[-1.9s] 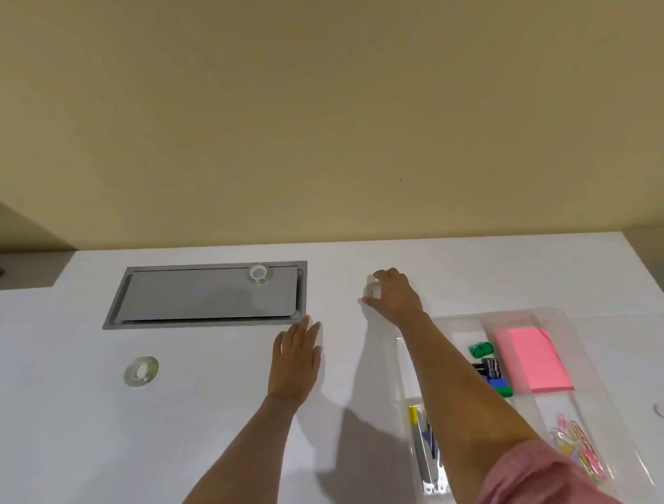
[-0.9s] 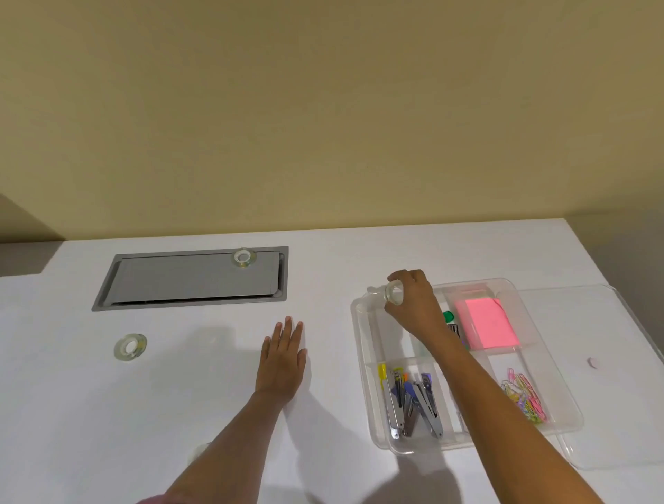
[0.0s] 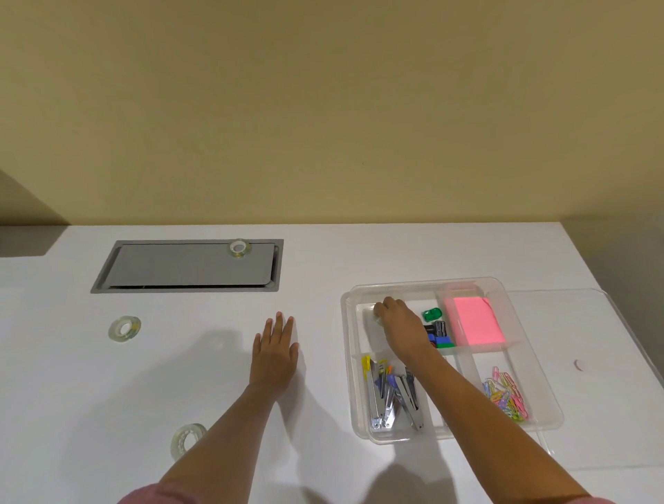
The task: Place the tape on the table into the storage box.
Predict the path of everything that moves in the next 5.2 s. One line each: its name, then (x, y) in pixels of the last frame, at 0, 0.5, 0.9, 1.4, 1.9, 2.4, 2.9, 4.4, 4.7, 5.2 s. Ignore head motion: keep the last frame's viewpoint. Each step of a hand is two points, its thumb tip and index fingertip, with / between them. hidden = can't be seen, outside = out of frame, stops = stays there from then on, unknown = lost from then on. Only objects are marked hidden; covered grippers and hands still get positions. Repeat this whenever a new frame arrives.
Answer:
clear tape roll: (240, 247) (240, 247) (240, 247) (240, 247) (241, 244) (296, 269) (366, 298) hidden hidden (377, 315)
left hand: (293, 340)/(287, 313) (286, 338)/(278, 313) (264, 314)/(252, 298) (252, 285)/(242, 270) (251, 283)/(243, 267) (258, 317)/(250, 293) (276, 350)/(266, 326) (277, 362)/(269, 330) (266, 358)/(261, 334) (186, 385)/(189, 356)
right hand: (398, 324)/(380, 311) (358, 297)/(358, 293) (303, 269)/(302, 260) (246, 256)/(246, 232) (237, 250)/(237, 232) (293, 280)/(297, 256) (357, 310)/(365, 281) (383, 325)/(379, 306) (381, 318)/(376, 300) (313, 357)/(309, 339)

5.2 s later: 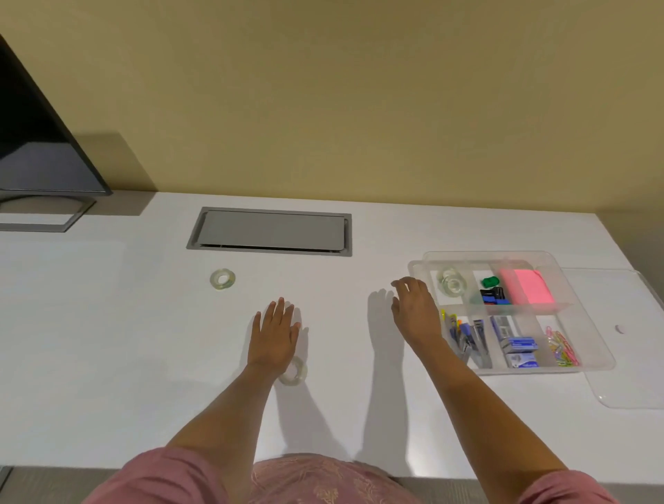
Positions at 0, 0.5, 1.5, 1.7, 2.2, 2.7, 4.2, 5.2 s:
clear tape roll: (292, 371) (292, 371) (313, 337) (348, 314) (443, 281) (445, 270) (437, 275) (437, 275)
clear tape roll: (222, 279) (222, 279) (222, 279) (222, 279) (222, 279) (222, 279) (222, 279) (240, 268)
left hand: (290, 323)/(286, 301) (241, 365)/(236, 337) (247, 366)/(242, 337) (267, 361)/(261, 331) (326, 336)/(317, 311) (351, 323)/(340, 299) (241, 326)/(237, 301) (204, 300)/(196, 281)
right hand: (398, 305)/(394, 291) (312, 345)/(315, 326) (305, 342)/(313, 320) (339, 319)/(349, 297) (438, 288)/(446, 269) (447, 275)/(448, 258) (321, 276)/(324, 266) (235, 272)/(237, 253)

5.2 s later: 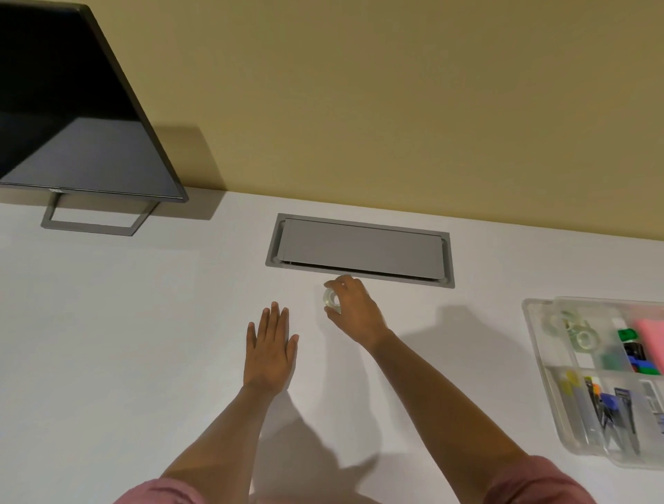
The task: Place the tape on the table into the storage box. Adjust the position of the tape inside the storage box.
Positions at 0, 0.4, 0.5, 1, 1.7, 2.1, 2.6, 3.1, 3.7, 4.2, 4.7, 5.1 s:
clear tape roll: (560, 322) (560, 322) (560, 322) (560, 322) (560, 322) (560, 322) (563, 319) (555, 318) (545, 316) (547, 315) hidden hidden
clear tape roll: (332, 298) (442, 309) (492, 316) (592, 342) (593, 337) hidden hidden hidden hidden hidden hidden hidden
left hand: (293, 334)/(281, 308) (362, 358)/(352, 327) (388, 365)/(378, 333) (468, 382)/(455, 350) (478, 384)/(462, 354) (516, 362)/(508, 344) (605, 344)/(598, 337) (603, 358)/(585, 332) (587, 347)/(581, 330) (582, 345)/(574, 332) (582, 339)/(570, 331) (583, 338)/(570, 334)
right hand: (330, 304)/(330, 281) (446, 316)/(449, 291) (489, 322)/(492, 298) (593, 354)/(594, 329) (604, 336)/(598, 327) (621, 341)/(616, 333) (636, 338)/(624, 326) (621, 327)/(609, 314) (595, 325)/(585, 313) (615, 351)/(612, 341) (621, 325)/(601, 314) (604, 336)/(587, 330)

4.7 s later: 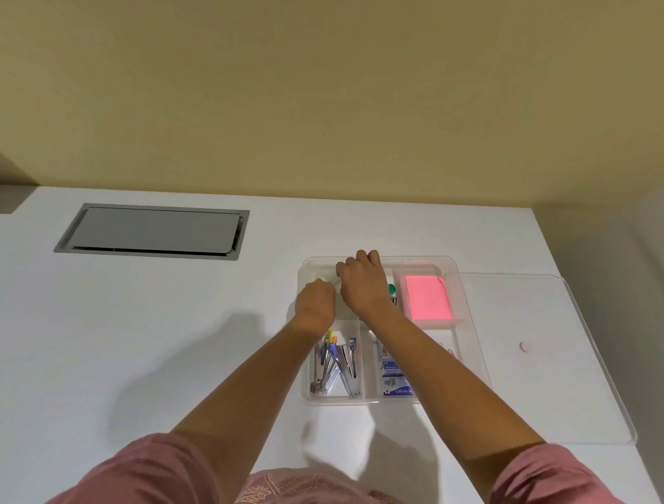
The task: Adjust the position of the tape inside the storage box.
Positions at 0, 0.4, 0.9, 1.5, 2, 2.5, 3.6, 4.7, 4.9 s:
left hand: (321, 294)/(323, 289) (321, 293)/(323, 292) (310, 288)/(316, 284) (318, 295)/(318, 286) (323, 291)/(318, 287) (320, 286)/(316, 285) (326, 294)/(321, 286) (311, 291)/(323, 273) (311, 291)/(322, 275)
right hand: (353, 277)/(345, 270) (347, 290)/(341, 287) (332, 310)/(336, 295) (347, 294)/(344, 292) (345, 286)/(345, 283) (349, 273)/(346, 274) (339, 284)/(331, 275) (345, 288)/(337, 277) (344, 287)/(335, 275)

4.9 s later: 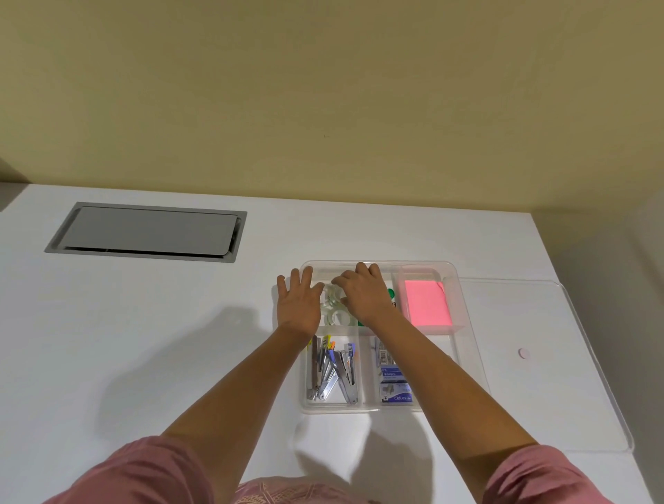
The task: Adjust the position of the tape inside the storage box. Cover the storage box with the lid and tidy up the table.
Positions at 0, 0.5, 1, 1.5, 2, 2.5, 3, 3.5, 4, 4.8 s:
clear plastic lid with red dot: (523, 355) (523, 355) (523, 355) (523, 355) (523, 355) (523, 355) (501, 349) (507, 346) (552, 298) (530, 239)
left hand: (309, 295)/(320, 279) (306, 307)/(320, 296) (312, 303)/(318, 285) (308, 317)/(310, 298) (318, 335)/(322, 313) (455, 332)/(451, 309) (534, 384)/(519, 354) (517, 381)/(496, 350) (539, 290)/(538, 275) (480, 233)/(445, 230)
right hand: (343, 292)/(334, 279) (342, 301)/(331, 300) (346, 302)/(339, 291) (352, 318)/(346, 304) (373, 345)/(367, 329) (504, 346)/(494, 326) (605, 387)/(605, 373) (617, 380)/(598, 376) (647, 362)/(632, 351) (551, 334)/(519, 318)

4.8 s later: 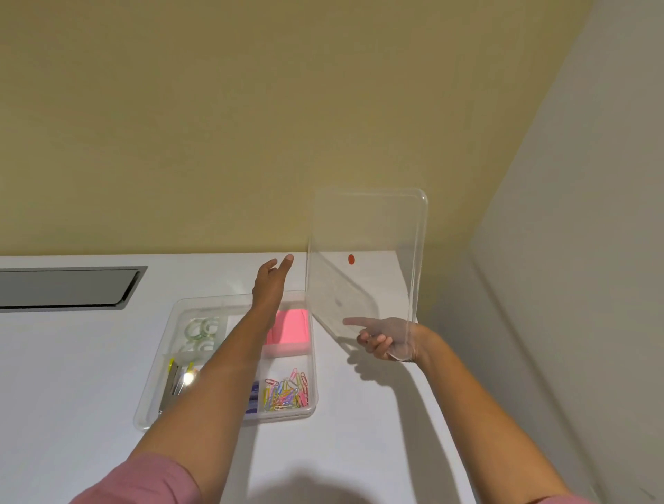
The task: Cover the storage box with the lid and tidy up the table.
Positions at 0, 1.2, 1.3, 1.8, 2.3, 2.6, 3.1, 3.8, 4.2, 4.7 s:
clear plastic lid with red dot: (360, 265) (267, 296) (263, 310) (250, 348) (252, 357) (254, 361) (254, 364) (255, 365) (253, 357) (251, 350)
left hand: (288, 256)/(277, 260) (164, 279)/(180, 299) (163, 293)/(181, 310) (163, 318)/(159, 313) (165, 312)/(167, 318) (170, 301)/(178, 316) (172, 300)/(182, 316) (172, 300)/(176, 316) (166, 327)/(166, 334) (147, 373)/(158, 375)
right hand: (364, 336)/(344, 327) (333, 267)/(331, 264) (323, 277)/(331, 267) (310, 316)/(317, 305) (315, 297)/(308, 312) (306, 289)/(306, 305) (305, 289)/(311, 305) (306, 290)/(307, 298) (306, 310)/(311, 312) (308, 347)/(310, 353)

